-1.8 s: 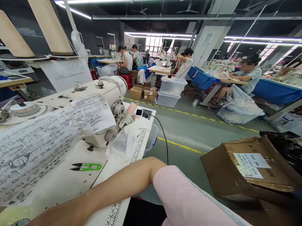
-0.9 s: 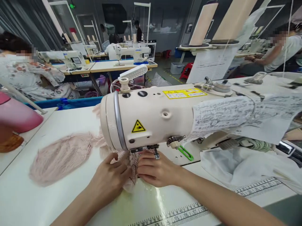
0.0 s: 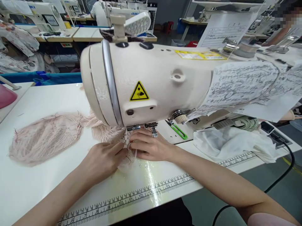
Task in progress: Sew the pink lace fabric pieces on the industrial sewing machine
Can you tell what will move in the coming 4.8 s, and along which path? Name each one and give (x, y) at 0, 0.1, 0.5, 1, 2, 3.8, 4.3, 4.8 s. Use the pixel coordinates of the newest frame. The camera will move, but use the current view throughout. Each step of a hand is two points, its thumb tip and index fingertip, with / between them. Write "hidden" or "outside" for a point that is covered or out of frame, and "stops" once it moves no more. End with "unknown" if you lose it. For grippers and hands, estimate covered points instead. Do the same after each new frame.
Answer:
left hand: (115, 150)/(127, 151) (115, 150)/(127, 151) (121, 147)/(126, 149) (121, 147)/(125, 150) (123, 152)/(133, 137) (122, 150)/(128, 134) (124, 149)/(130, 134) (124, 146)/(133, 135)
right hand: (133, 149)/(131, 148) (134, 148)/(133, 149) (136, 144)/(133, 148) stops

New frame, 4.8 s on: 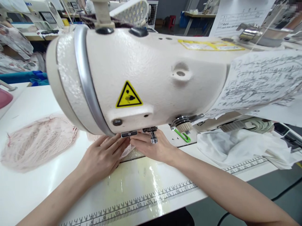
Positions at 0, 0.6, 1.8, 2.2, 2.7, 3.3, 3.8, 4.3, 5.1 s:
pink lace fabric piece: (126, 149) (120, 147) (124, 146) (126, 145) (127, 143) (122, 142) (122, 146) (120, 148) (125, 149)
left hand: (121, 151)/(131, 139) (115, 152)/(127, 142) (124, 154)/(125, 139) (126, 153)/(126, 139) (126, 151)/(126, 138) (119, 148)/(124, 144) (121, 154)/(118, 154) (123, 159)/(115, 164) (123, 160)/(129, 141)
right hand: (137, 138)/(138, 144) (131, 145)/(126, 149) (134, 143)/(132, 146) (136, 141)/(134, 139) (141, 137)/(134, 136) (136, 140)/(132, 143) (132, 152)/(130, 157) unknown

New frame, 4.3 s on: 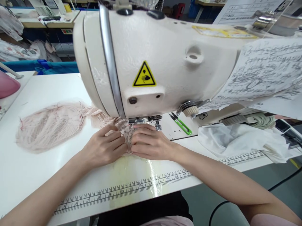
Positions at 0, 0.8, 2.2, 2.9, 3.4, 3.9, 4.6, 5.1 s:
pink lace fabric piece: (126, 134) (130, 136) (130, 135) (131, 131) (131, 131) (128, 129) stops
left hand: (128, 144)/(120, 149) (127, 147)/(134, 129) (128, 145)/(133, 128) (129, 143)/(134, 128) (126, 139)/(134, 133) (124, 136)/(127, 133) (124, 136)/(131, 127) (124, 137)/(132, 127)

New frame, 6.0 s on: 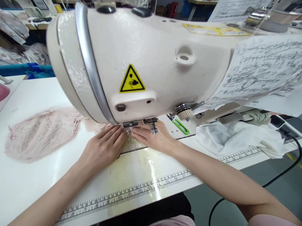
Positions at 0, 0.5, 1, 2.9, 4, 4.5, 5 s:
pink lace fabric piece: (126, 131) (98, 127) (95, 126) (53, 124) (46, 143) stops
pink lace fabric piece: hidden hidden hidden hidden hidden (113, 188) (126, 170)
left hand: (122, 141)/(127, 132) (125, 142)/(128, 130) (124, 140)/(126, 128) (73, 120)/(73, 118) unknown
right hand: (134, 133)/(132, 130) (131, 139)/(129, 132) (130, 139)/(128, 130) (133, 129)/(133, 133) (136, 128)/(135, 133) (137, 126)/(136, 129) (141, 128)/(134, 130)

